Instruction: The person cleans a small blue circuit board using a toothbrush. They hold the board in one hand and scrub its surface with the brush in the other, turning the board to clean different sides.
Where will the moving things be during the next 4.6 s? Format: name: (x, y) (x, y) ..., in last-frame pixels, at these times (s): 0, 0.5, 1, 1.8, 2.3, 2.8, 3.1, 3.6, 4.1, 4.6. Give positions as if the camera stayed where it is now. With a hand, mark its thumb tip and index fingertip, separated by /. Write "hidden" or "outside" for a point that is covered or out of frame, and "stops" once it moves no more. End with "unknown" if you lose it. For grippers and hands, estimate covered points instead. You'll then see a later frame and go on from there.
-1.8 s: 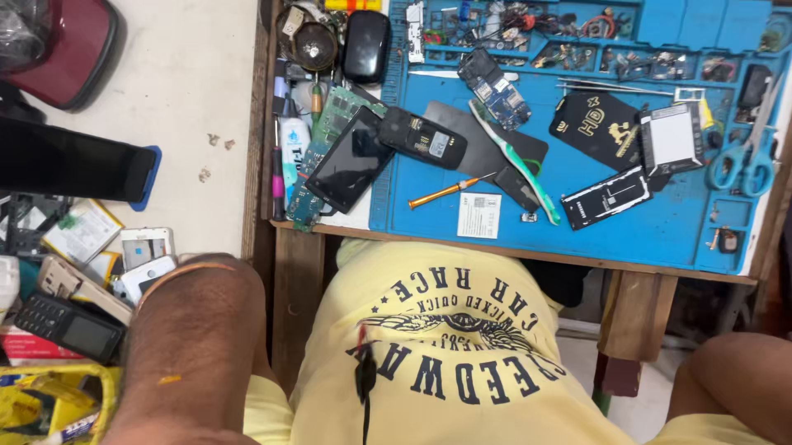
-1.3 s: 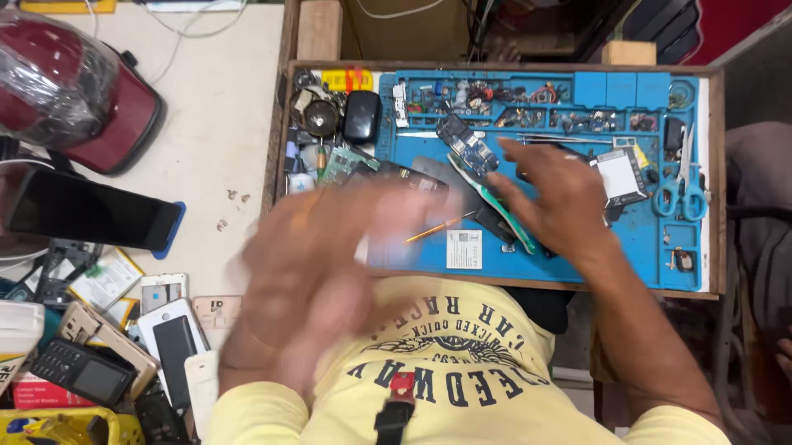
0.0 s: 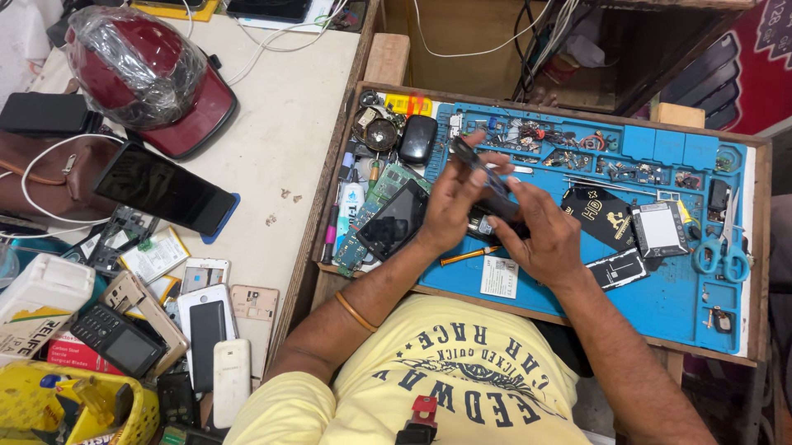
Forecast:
small blue circuit board: (480, 176) (470, 153) (468, 134) (497, 147) (496, 144) (502, 144) (507, 149) (510, 140) (495, 134) (498, 140)
green and white toothbrush: (555, 157) (555, 157) (542, 184) (530, 189) (515, 191) (522, 183) (525, 177) (532, 166) (520, 174) (517, 175)
left hand: (478, 175)/(482, 136) (459, 140)/(448, 93) (450, 114)/(475, 81) (483, 125)/(520, 96) (483, 122)/(521, 95) (488, 121)/(528, 95) (493, 128)/(525, 92) (496, 128)/(514, 85) (485, 125)/(493, 81) (487, 124)/(505, 83)
right hand: (489, 221)/(510, 180) (486, 213)/(496, 173) (540, 201)/(552, 184) (529, 202)/(526, 178) (525, 205)/(526, 188) (529, 202)/(524, 182) (535, 193)/(531, 169) (531, 197)/(535, 161) (518, 200)/(523, 164) (515, 203)/(521, 166)

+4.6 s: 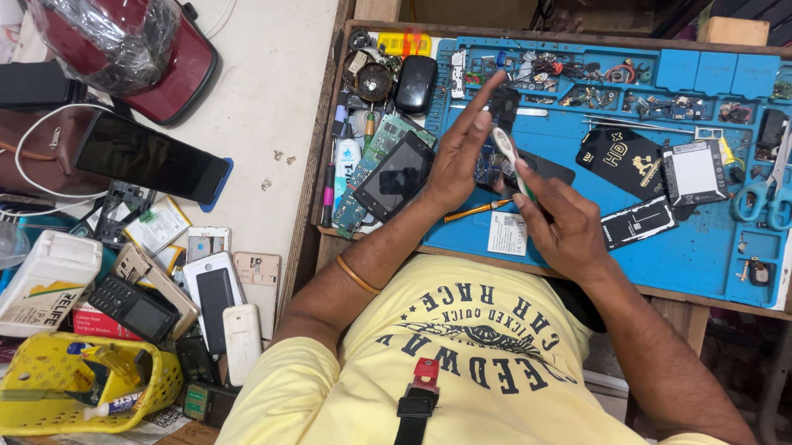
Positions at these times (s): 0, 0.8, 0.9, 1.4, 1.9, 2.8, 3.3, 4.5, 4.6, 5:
small blue circuit board: (496, 136) (501, 145) (495, 143) (497, 153) (498, 152) (473, 133) (476, 131) (492, 145) (483, 145) (497, 151)
green and white toothbrush: (517, 171) (524, 165) (513, 176) (524, 162) (525, 167) (518, 191) (503, 189) (504, 196) (518, 196) (536, 157)
left hand: (480, 118)/(498, 75) (486, 124)/(505, 88) (478, 117)/(497, 79) (486, 119)/(528, 99) (488, 121)/(526, 100) (464, 103)/(493, 78) (462, 101)/(489, 73) (486, 120)/(516, 98) (474, 116)/(508, 88) (487, 120)/(529, 99)
right hand: (516, 200)/(519, 160) (521, 199)/(524, 156) (512, 210)/(513, 168) (525, 195)/(526, 157) (526, 198)/(526, 156) (533, 219)/(517, 182) (517, 216)/(508, 179) (521, 223)/(507, 188) (538, 221)/(521, 185) (545, 189)/(541, 155)

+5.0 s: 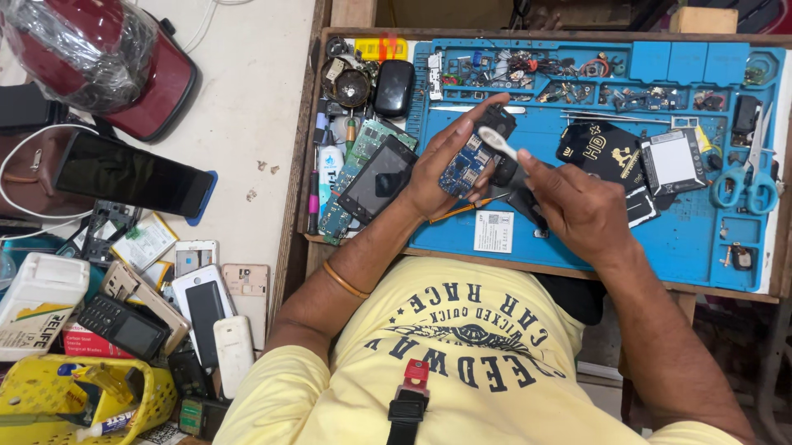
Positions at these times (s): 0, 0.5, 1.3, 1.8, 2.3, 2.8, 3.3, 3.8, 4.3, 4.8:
small blue circuit board: (476, 152) (475, 152) (474, 151) (501, 165) (505, 187) (507, 189) (500, 183) (489, 157) (501, 173) (500, 177)
green and white toothbrush: (516, 156) (508, 162) (539, 147) (555, 164) (537, 175) (525, 192) (539, 179) (550, 166) (521, 186) (521, 187)
left hand: (464, 122)/(505, 98) (463, 122)/(505, 99) (461, 121)/(499, 93) (492, 146)/(519, 116) (508, 172)/(535, 135) (508, 185)/(532, 152) (498, 157)/(523, 117) (479, 128)/(512, 102) (497, 155)/(524, 121) (499, 156)/(529, 130)
right hand: (528, 187)/(521, 153) (518, 199)/(513, 162) (538, 183)/(544, 143) (528, 180)/(543, 164) (516, 184)/(538, 170) (508, 193)/(534, 188) (516, 183)/(538, 173) (517, 177)/(536, 165) (510, 185)/(520, 173) (521, 182)/(529, 175)

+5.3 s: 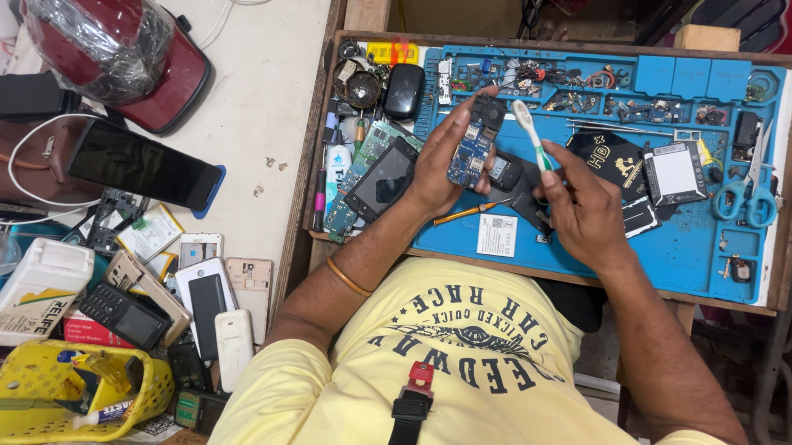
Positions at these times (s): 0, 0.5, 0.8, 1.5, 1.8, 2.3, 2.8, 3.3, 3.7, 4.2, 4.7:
small blue circuit board: (476, 142) (479, 155) (479, 156) (470, 140) (466, 130) (472, 132) (470, 131) (461, 129) (468, 136) (479, 146) (484, 153)
green and white toothbrush: (540, 151) (514, 173) (516, 182) (495, 189) (486, 193) (507, 179) (497, 185) (495, 182) (494, 181) (509, 168) (537, 155)
left hand: (460, 111)/(493, 88) (469, 122)/(508, 103) (472, 125)/(510, 107) (454, 113)/(481, 85) (444, 110)/(468, 82) (456, 121)/(494, 104) (452, 114)/(495, 108) (439, 108)/(487, 104) (447, 112)/(497, 113) (456, 120)/(505, 122) (468, 128)/(513, 138)
right hand: (544, 178)/(547, 148) (531, 200)/(527, 171) (534, 205)/(525, 174) (511, 215)/(503, 184) (507, 217)/(497, 187) (517, 203)/(513, 173) (510, 208)/(506, 177) (506, 209)/(502, 178) (507, 207)/(504, 176) (518, 199)/(515, 168) (540, 181)/(547, 155)

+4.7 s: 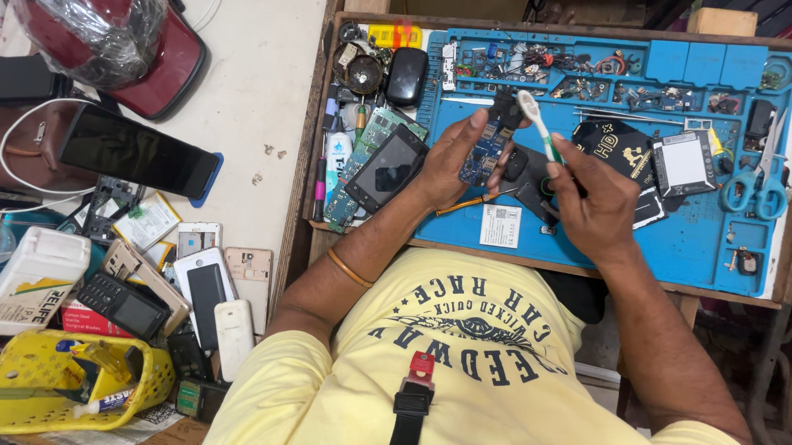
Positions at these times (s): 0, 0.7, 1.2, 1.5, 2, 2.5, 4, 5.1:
small blue circuit board: (491, 138) (534, 166) (533, 167) (534, 168) (537, 162) (534, 166) (538, 160) (535, 169)
green and white toothbrush: (547, 141) (605, 128) (615, 125) (614, 123) (587, 132) (586, 131) (588, 128) (578, 136)
left hand: (475, 112)/(522, 122) (529, 188)/(540, 143) (524, 172)/(536, 145) (524, 175)/(539, 140) (521, 169)/(530, 154) (523, 169)/(522, 169) (517, 159)/(530, 147) (521, 168)/(527, 161)
right hand: (550, 168)/(558, 141) (572, 162)/(592, 131) (579, 157)/(601, 129) (579, 154)/(601, 131) (558, 166)/(578, 135) (554, 168)/(573, 136) (560, 165)/(576, 132) (548, 172)/(567, 138)

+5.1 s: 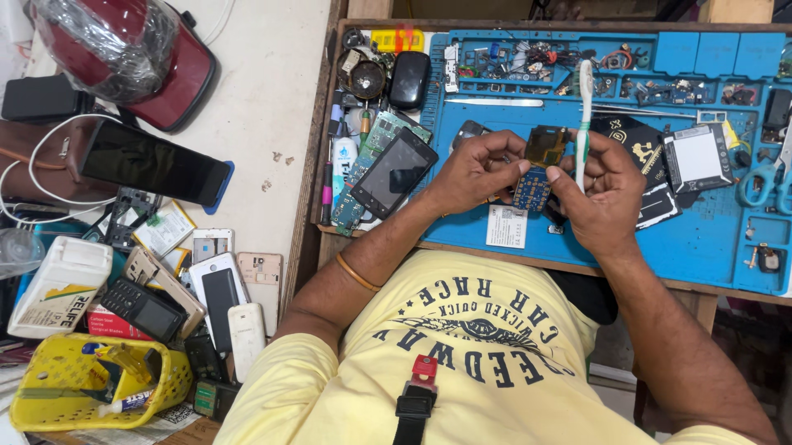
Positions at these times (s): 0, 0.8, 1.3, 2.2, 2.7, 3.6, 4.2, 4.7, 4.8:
small blue circuit board: (540, 168) (497, 113) (504, 104) (499, 99) (499, 118) (541, 174) (559, 127) (530, 103) (527, 105)
green and white toothbrush: (583, 133) (556, 142) (528, 141) (532, 133) (550, 151) (591, 129) (623, 109) (545, 138) (543, 138)
left hand: (526, 167)/(532, 160) (477, 105)/(456, 84) (480, 114)/(465, 94) (475, 107)/(476, 78) (477, 110)/(484, 89) (538, 193)/(543, 108) (522, 156)/(538, 133) (504, 131)/(517, 118) (504, 130)/(514, 115)
right hand: (553, 170)/(572, 135) (554, 168)/(554, 144) (539, 176)/(532, 141) (550, 164)/(542, 132) (553, 168)/(547, 139) (560, 174)/(604, 105) (595, 145)/(642, 94) (558, 174)/(555, 139) (554, 174)/(552, 139)

